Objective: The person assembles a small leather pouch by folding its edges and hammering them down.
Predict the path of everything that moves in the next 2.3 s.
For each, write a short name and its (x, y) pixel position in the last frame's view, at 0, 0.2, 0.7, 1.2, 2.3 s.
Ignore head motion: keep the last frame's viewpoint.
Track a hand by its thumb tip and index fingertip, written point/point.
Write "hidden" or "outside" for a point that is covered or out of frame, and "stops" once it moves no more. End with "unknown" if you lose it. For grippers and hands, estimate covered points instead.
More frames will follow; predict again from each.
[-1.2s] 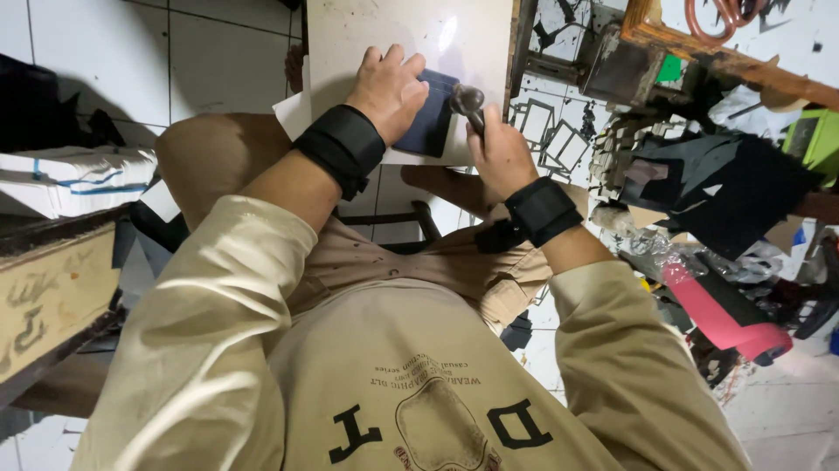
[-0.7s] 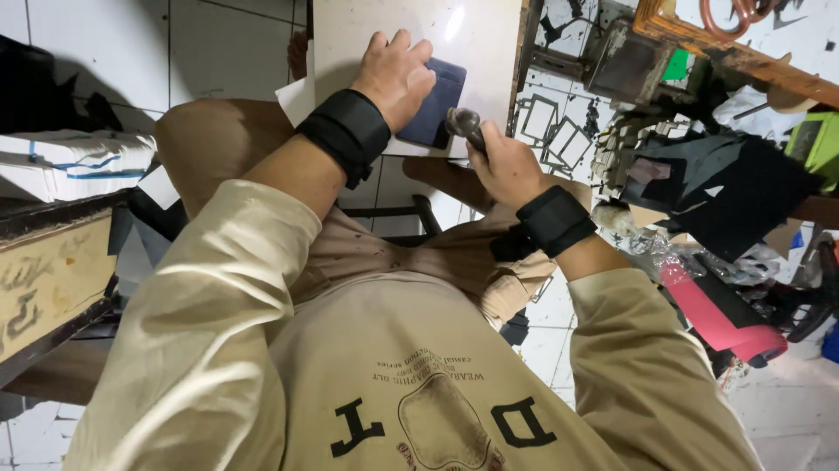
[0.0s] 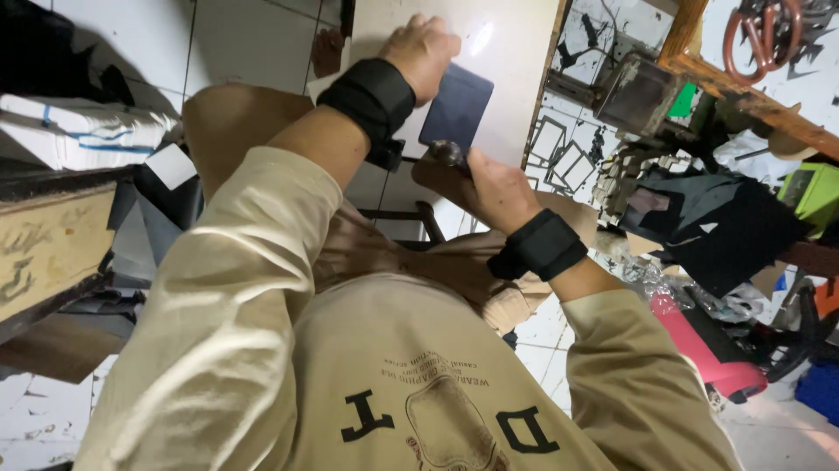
dark leather pouch: (455, 110) (458, 105) (464, 117) (517, 137) (557, 169)
small metal hammer: (450, 156) (438, 149) (524, 90) (542, 84) (542, 84)
left hand: (430, 64)/(448, 52) (434, 101)/(450, 51) (446, 108)/(445, 74) (491, 121)/(490, 108) (548, 161)/(571, 123)
right hand: (462, 175)/(472, 164) (454, 169)/(462, 153) (514, 125)/(529, 103) (560, 138)/(553, 119) (589, 155)/(597, 139)

